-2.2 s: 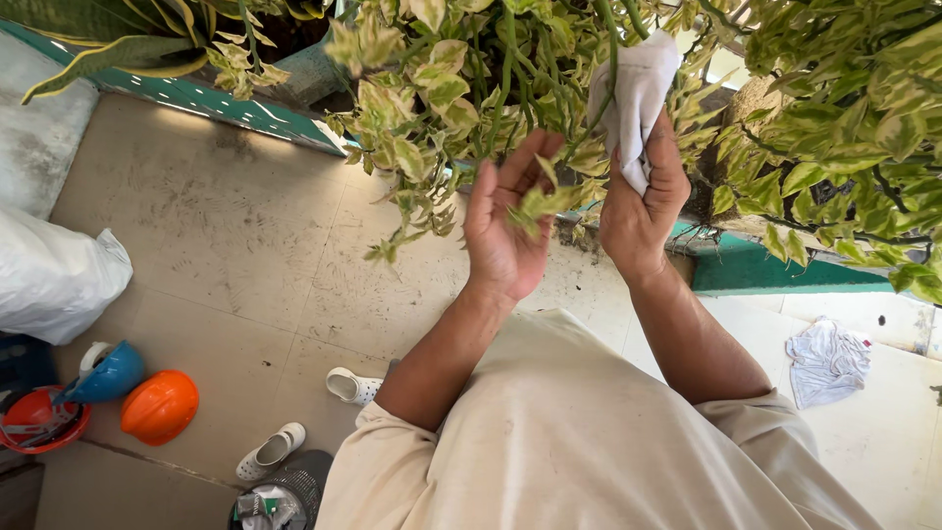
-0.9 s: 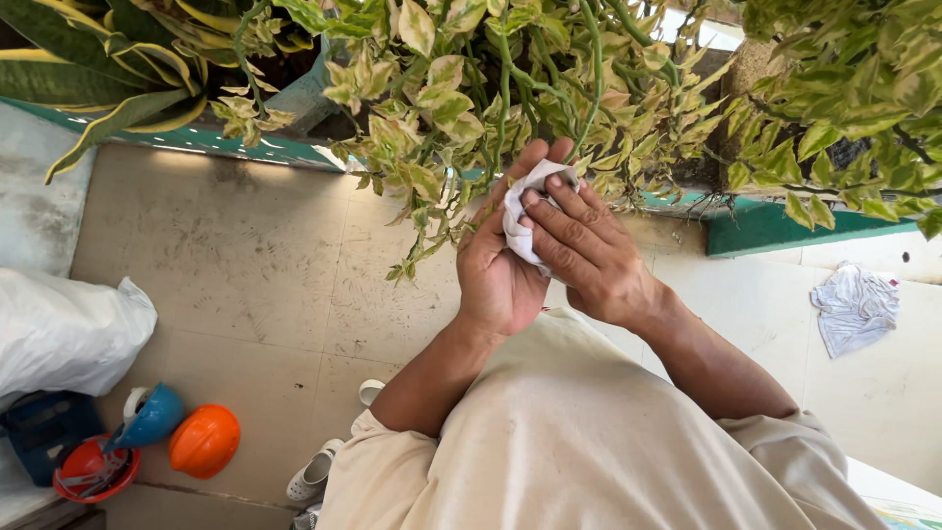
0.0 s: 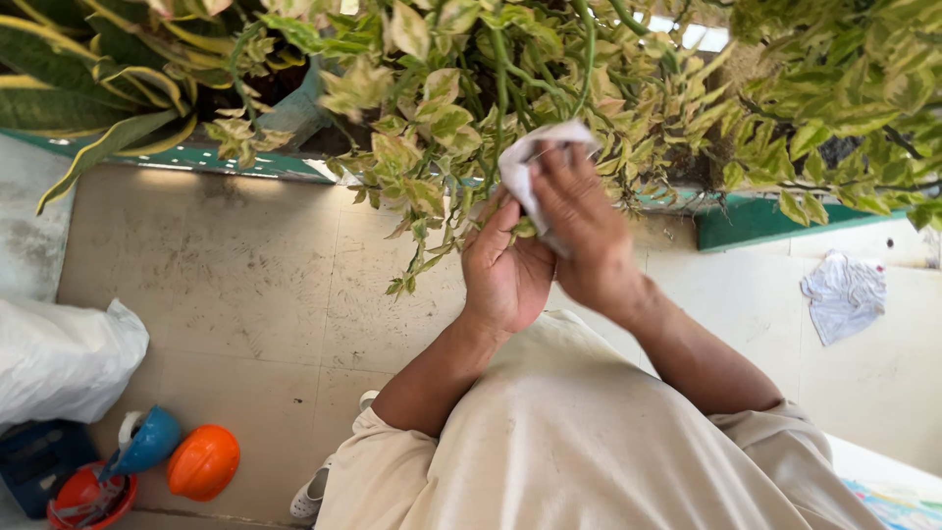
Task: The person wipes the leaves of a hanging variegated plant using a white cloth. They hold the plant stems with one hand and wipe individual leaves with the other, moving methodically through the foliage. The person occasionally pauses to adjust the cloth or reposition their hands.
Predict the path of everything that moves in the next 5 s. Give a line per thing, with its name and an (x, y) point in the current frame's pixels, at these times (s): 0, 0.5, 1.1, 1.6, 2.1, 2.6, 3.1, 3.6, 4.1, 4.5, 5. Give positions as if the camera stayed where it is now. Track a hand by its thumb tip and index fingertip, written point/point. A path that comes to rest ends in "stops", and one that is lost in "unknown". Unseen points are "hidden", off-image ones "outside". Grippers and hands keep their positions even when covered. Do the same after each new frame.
white wiping cloth: (536, 165) (526, 217) (685, 182) (626, 191) (729, 217) (936, 204) outside outside outside (887, 178) (793, 205)
thin green stem with pale leaves: (524, 224) (552, 177) (550, 190) (576, 148) (427, 149) stops
dark zigzag stem with small green leaves: (832, 188) (832, 188) (832, 188) (832, 188) (832, 188) (832, 188) (832, 188) (858, 197) (897, 224) (838, 248) (726, 232)
left hand: (507, 197)/(529, 157) (483, 169)/(541, 121) (510, 162)/(554, 115) (583, 164)/(610, 106) (614, 239)/(641, 140) (693, 185)/(723, 135) (738, 201)/(770, 201) (806, 134)/(905, 157) (872, 195)/(929, 164) (834, 220)/(868, 180) (742, 192)/(809, 163)
right hand: (553, 210)/(542, 166) (541, 269)/(520, 213) (673, 242)/(672, 206) (656, 235)/(629, 188) (767, 260)/(744, 215) outside outside outside outside (860, 233)/(903, 174) (780, 271)/(806, 201)

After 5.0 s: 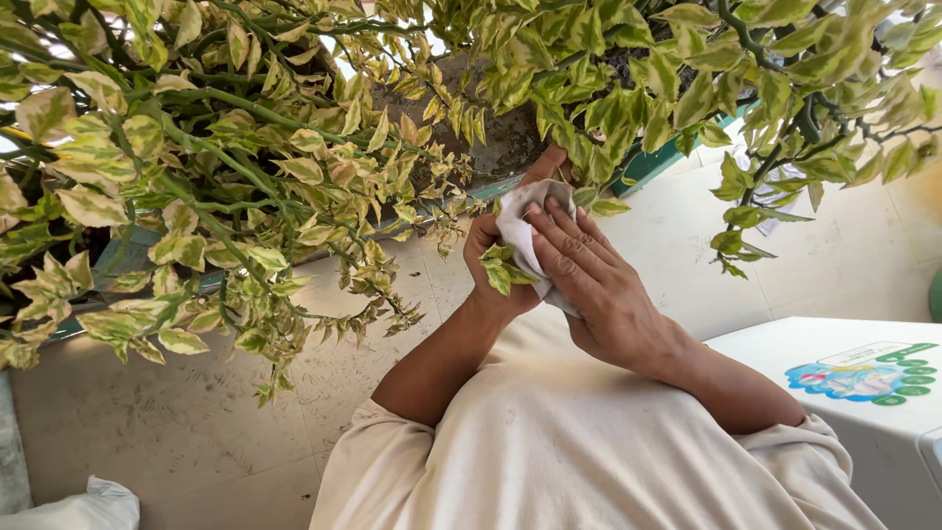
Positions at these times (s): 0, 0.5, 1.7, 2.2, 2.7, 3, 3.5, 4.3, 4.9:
white wiping cloth: (533, 228) (661, 123) (678, 85) (600, 143) (553, 207) (561, 228) (607, 127) (537, 241) (592, 142)
dark zigzag stem with small green leaves: (509, 262) (534, 234) (541, 232) (542, 232) (520, 252) (516, 246) (545, 228) (495, 250) (538, 234)
left hand: (503, 220)/(553, 163) (502, 213)/(564, 149) (513, 205)/(567, 144) (510, 205)/(565, 151) (515, 202)/(556, 180) (514, 205)/(557, 181) (511, 198)/(562, 152) (496, 204)/(550, 158) (506, 201)/(565, 155)
right hand: (560, 285)/(531, 228) (656, 168)/(665, 109) (670, 134)/(684, 64) (594, 200)/(591, 142) (568, 271)/(544, 209) (590, 289)/(567, 227) (606, 176)/(606, 118) (570, 301)/(552, 231) (606, 203)/(604, 133)

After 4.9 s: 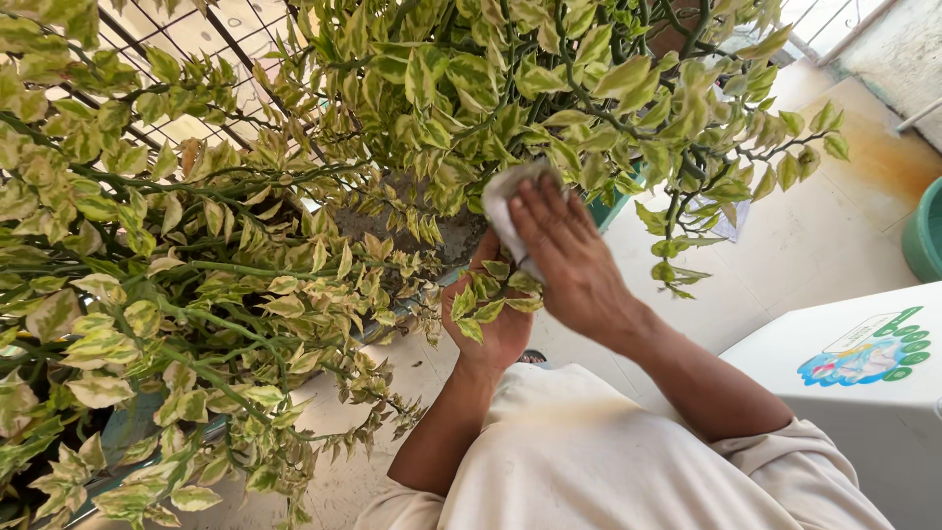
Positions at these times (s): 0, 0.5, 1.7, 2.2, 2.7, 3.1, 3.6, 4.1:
white wiping cloth: (515, 206) (487, 268) (632, 160) (559, 200) (621, 257) (538, 270) (533, 290) (649, 209)
dark zigzag stem with small green leaves: (497, 294) (472, 310) (500, 288) (502, 277) (496, 259) (497, 268) (500, 266) (502, 261)
left hand: (461, 275)/(498, 221) (454, 265)/(489, 215) (462, 276)/(498, 210) (464, 269)/(494, 203) (465, 249)/(485, 187) (462, 261)/(494, 194) (464, 257)/(500, 184) (462, 253)/(491, 184)
right hand: (547, 251)/(521, 198) (523, 320)/(481, 268) (619, 205)/(625, 155) (564, 249)/(553, 205) (650, 285)/(623, 254) (549, 298)/(535, 272) (571, 292)/(532, 284) (670, 249)/(659, 221)

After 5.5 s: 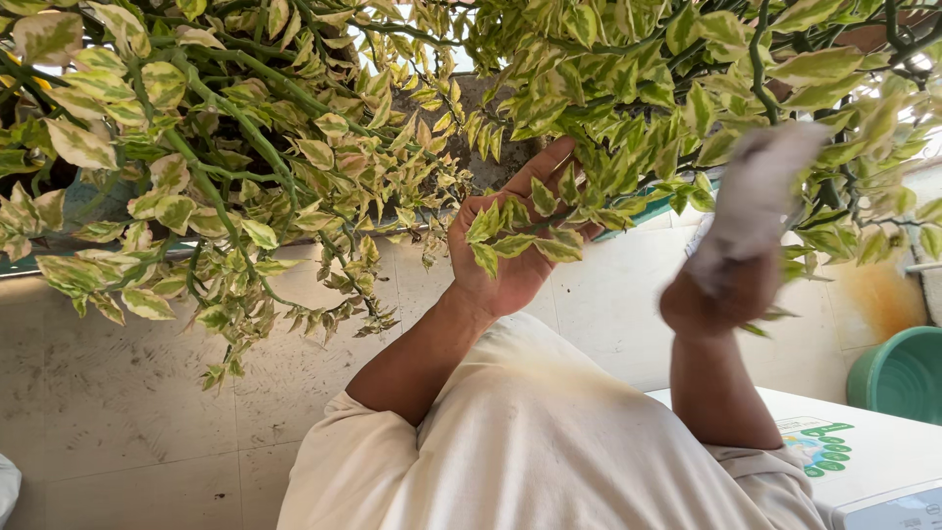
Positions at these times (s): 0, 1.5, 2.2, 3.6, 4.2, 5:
white wiping cloth: (757, 199) hidden outside (799, 30) (678, 63) outside
dark zigzag stem with small green leaves: (533, 230) (510, 198) stops
thick green stem with large variegated leaves: (762, 85) (762, 85) (793, 48) (671, 83) (643, 130) (652, 93)
left hand: (494, 197)/(569, 144) (626, 96)/(660, 20) (666, 43)/(776, 10) (633, 97)/(660, 61) (602, 107)/(623, 79) (611, 101)/(645, 60)
right hand: (715, 234)/(727, 219) outside outside (804, 75)/(802, 35) (718, 111)/(681, 59) outside

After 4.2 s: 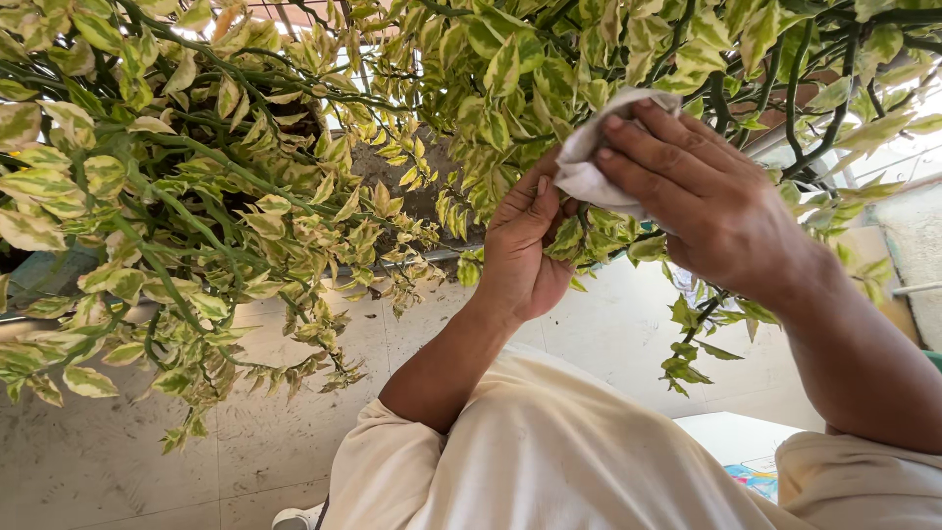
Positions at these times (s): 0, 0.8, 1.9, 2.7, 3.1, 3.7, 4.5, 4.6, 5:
white wiping cloth: (606, 153) (670, 71) (719, 60) (841, 74) (609, 134) (748, 147) (642, 168) (665, 167) (683, 118)
thick green stem with large variegated leaves: (583, 209) (584, 180) (585, 180) (595, 182) (590, 206) (589, 184) stops
left hand: (545, 184)/(564, 157) (550, 183)/(580, 143) (549, 186)/(578, 143) (561, 186)/(589, 148) (554, 186)/(576, 164) (554, 188)/(582, 147) stops
right hand: (649, 193)/(606, 153) (724, 93)/(702, 38) (746, 87)/(721, 43) (822, 119)/(809, 53) (665, 157)/(622, 122) (807, 182)/(760, 152) (706, 205)/(649, 185) (727, 199)/(676, 185) (727, 154)/(700, 100)

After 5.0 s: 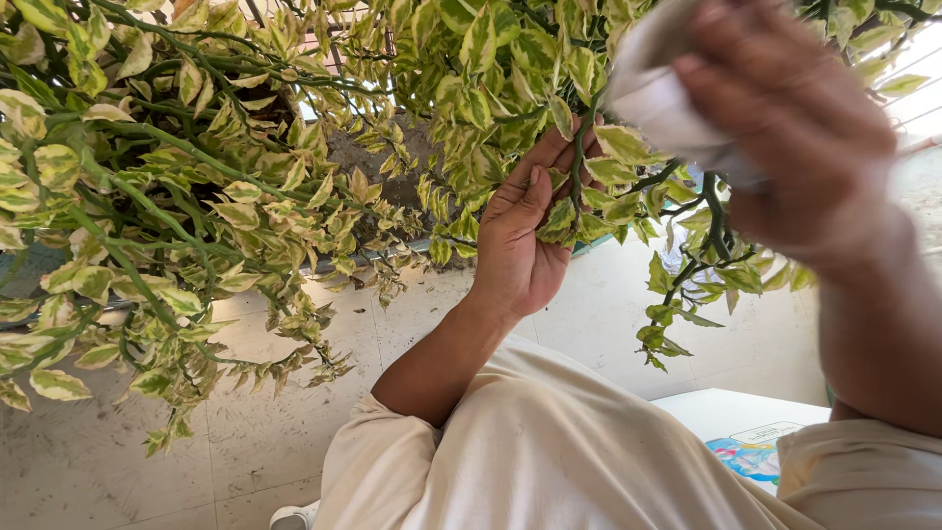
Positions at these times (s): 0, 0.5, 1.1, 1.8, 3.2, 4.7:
white wiping cloth: (670, 88) (612, 168) (747, 107) (638, 200) (682, 99) (576, 198)
thick green stem with large variegated leaves: (577, 165) (578, 155) (589, 167) (574, 165) (582, 172) (564, 134)
right hand: (717, 124)/(687, 67) (664, 213)/(610, 179) (757, 145)/(730, 104) (678, 233)/(637, 218) (734, 173)/(691, 117) (622, 254)/(583, 222)

